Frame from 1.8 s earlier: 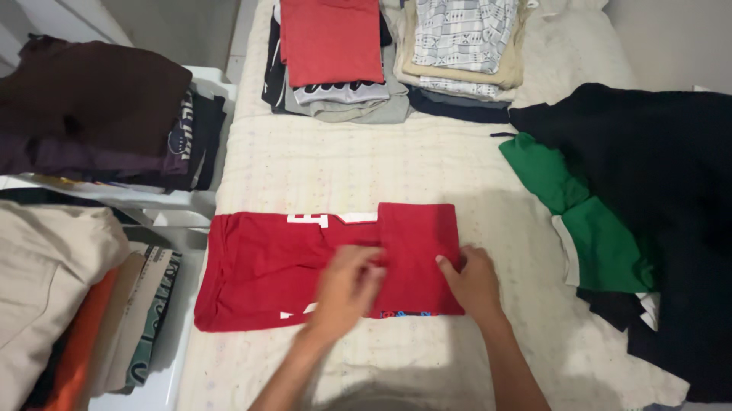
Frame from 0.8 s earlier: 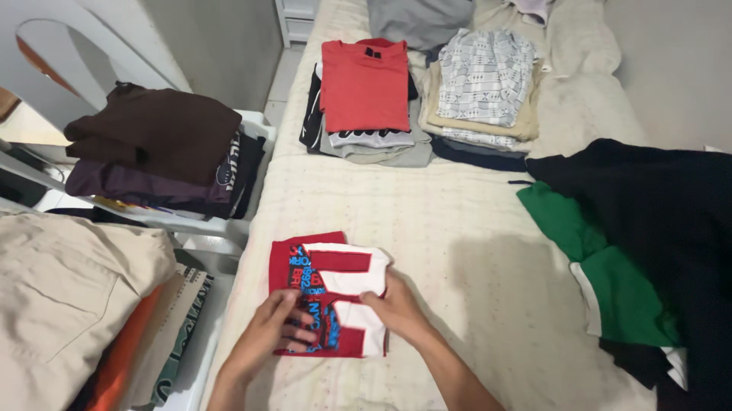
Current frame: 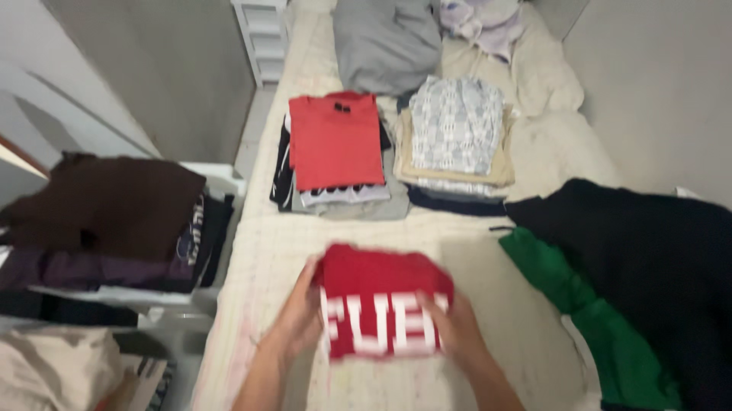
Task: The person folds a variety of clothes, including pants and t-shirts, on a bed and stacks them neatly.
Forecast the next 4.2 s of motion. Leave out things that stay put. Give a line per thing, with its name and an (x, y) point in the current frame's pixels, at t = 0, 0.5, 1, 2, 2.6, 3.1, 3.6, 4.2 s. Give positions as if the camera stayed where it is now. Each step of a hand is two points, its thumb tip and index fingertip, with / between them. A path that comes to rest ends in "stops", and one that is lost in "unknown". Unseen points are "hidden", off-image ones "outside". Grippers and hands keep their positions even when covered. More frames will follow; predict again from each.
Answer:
red FUBU t-shirt: (383, 303) (337, 117) (346, 149) stops
black GREATNESS t-shirt: (652, 274) (652, 274) (652, 274) (532, 357) outside outside outside (384, 306)
left hand: (318, 262)/(348, 262) (338, 191)/(328, 146) (384, 273)/(379, 240) (416, 388)/(420, 365) outside (153, 404)/(182, 408) outside/(169, 402) (248, 223)/(227, 172)
right hand: (421, 297)/(420, 284) (343, 191)/(346, 145) (404, 269)/(407, 250) outside outside outside/(490, 405) outside (522, 247)/(530, 221)

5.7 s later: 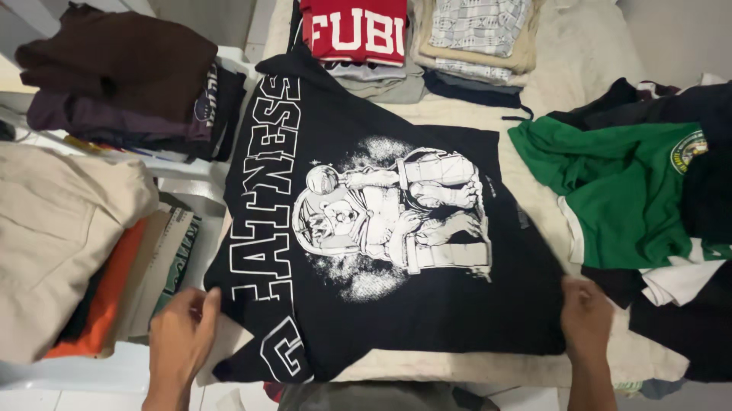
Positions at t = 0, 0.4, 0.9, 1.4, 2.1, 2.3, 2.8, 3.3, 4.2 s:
black GREATNESS t-shirt: (383, 228) (382, 226) (375, 254) (372, 268) (381, 269) (374, 265) (364, 244) (370, 224) (382, 206)
left hand: (221, 299)/(215, 303) (193, 273)/(199, 277) (213, 317)/(223, 308) (211, 357)/(199, 342) (215, 386)/(180, 354) (205, 398)/(173, 356) (207, 278)/(207, 259) (239, 238)/(232, 223) (280, 103)/(259, 94)
right hand: (569, 279)/(565, 277) (584, 292)/(568, 284) (560, 343)/(560, 331) (563, 361)/(572, 351) (557, 372)/(570, 352) (579, 372)/(599, 346) (570, 292)/(568, 283) (526, 252)/(545, 240) (502, 138)/(508, 131)

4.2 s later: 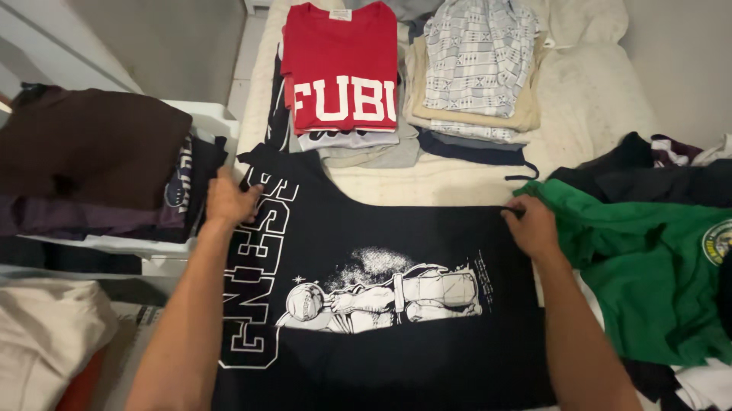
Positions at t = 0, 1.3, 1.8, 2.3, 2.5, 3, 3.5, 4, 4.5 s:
black GREATNESS t-shirt: (377, 297) (370, 360) (333, 363) (320, 362) (319, 362) (376, 380) (341, 382) (319, 328) (368, 353)
left hand: (260, 188)/(237, 177) (298, 367)/(279, 326) (301, 367)/(282, 326) (298, 368)/(278, 328) (298, 370)/(277, 331) outside/(489, 367) (308, 372)/(296, 323) (317, 349)/(328, 355) (310, 311)/(346, 311)
right hand: (503, 213)/(510, 204) (482, 316)/(522, 290) (449, 361)/(442, 337) (369, 340)/(376, 295) (380, 331)/(395, 287) (513, 410)/(499, 375) (437, 388)/(426, 364) outside/(345, 400) (443, 346)/(440, 319)

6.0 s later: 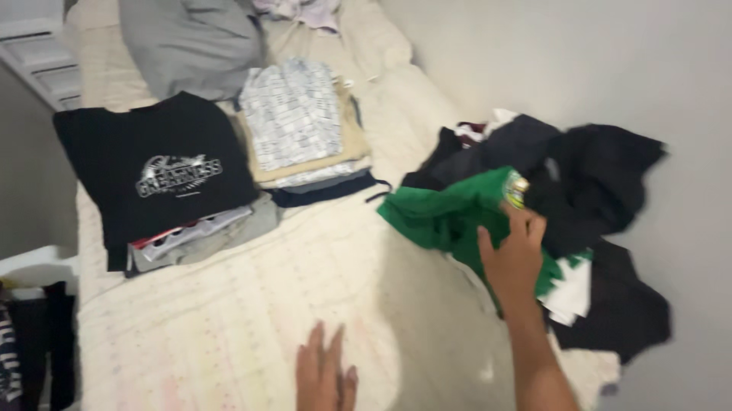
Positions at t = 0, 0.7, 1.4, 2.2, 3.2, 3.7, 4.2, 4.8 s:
green t-shirt with white trim: (475, 223) (366, 379) (311, 400) (286, 379) outside outside (273, 298) (278, 316)
left hand: (351, 367)/(337, 330) outside/(338, 375) outside outside outside outside (191, 397)/outside outside
right hand: (474, 233)/(493, 207) (390, 407)/(385, 385) (412, 398)/(412, 405) (446, 243)/(441, 242) (340, 325)/(332, 301) (510, 308)/(486, 282) (400, 276)/(431, 247) (466, 284)/(463, 283)

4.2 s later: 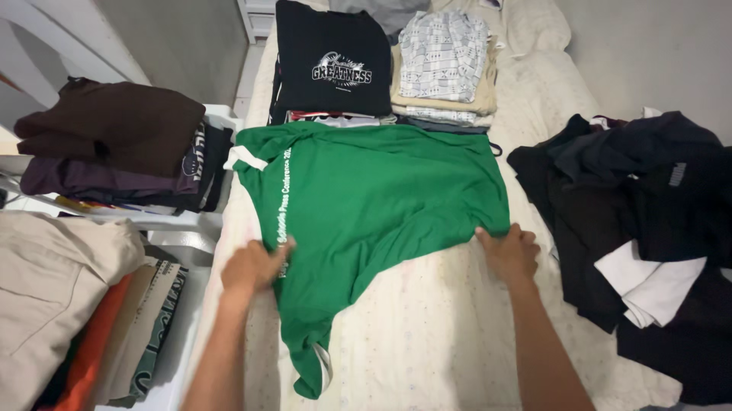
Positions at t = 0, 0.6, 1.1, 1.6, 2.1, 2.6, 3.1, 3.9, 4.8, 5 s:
green t-shirt with white trim: (366, 205) (366, 218) (364, 240) (387, 291) (379, 270) (384, 260) (387, 267) (385, 300) (384, 254) (385, 258)
left hand: (290, 242)/(258, 249) (236, 262)/(205, 245) (224, 293)/(207, 287) (278, 242)/(258, 199) (307, 198)/(304, 185) (317, 192)/(303, 164) (291, 241)/(275, 211) (215, 391)/(220, 374) (240, 264)/(243, 254) (247, 286)/(242, 268)
right hand: (478, 234)/(517, 222) (538, 265)/(535, 265) (533, 286)/(529, 286) (483, 236)/(499, 207) (461, 213)/(465, 202) (508, 182)/(514, 178) (514, 297)/(537, 274) (600, 391)/(611, 375) (555, 275)/(555, 267) (537, 288)/(543, 276)

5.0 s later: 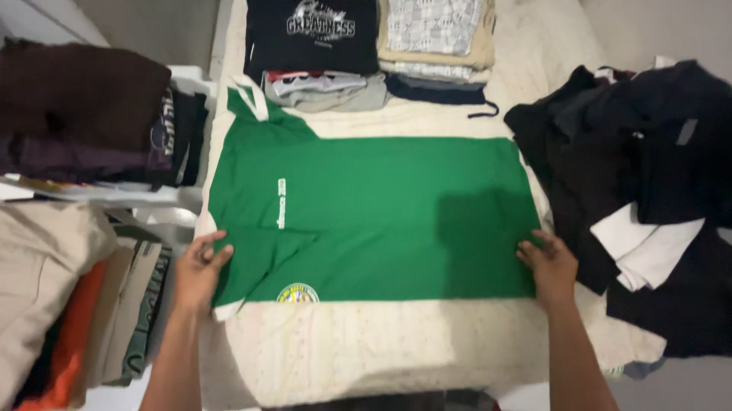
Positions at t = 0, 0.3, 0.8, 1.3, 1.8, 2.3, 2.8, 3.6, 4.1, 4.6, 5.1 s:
green t-shirt with white trim: (372, 219) (371, 222) (372, 218) (372, 219) (368, 219) (373, 247) (374, 249) (335, 252) (379, 247) (336, 241) (336, 210)
left hand: (230, 252)/(225, 234) (233, 253)/(227, 237) (272, 246)/(270, 231) (270, 226)/(263, 203) (249, 131)/(243, 124) (235, 240)/(222, 210) (306, 253)/(289, 217) (308, 254)/(290, 219) (489, 264)/(462, 216) (266, 241)/(260, 222) (280, 200)/(320, 188)
right hand: (526, 245)/(532, 232) (525, 251)/(529, 241) (423, 257)/(426, 243) (497, 212)/(520, 192) (500, 152)/(501, 139) (485, 237)/(489, 218) (499, 229)/(539, 212) (409, 239)/(419, 216) (482, 249)/(471, 244) (382, 238)/(386, 232) (349, 288)/(352, 277)

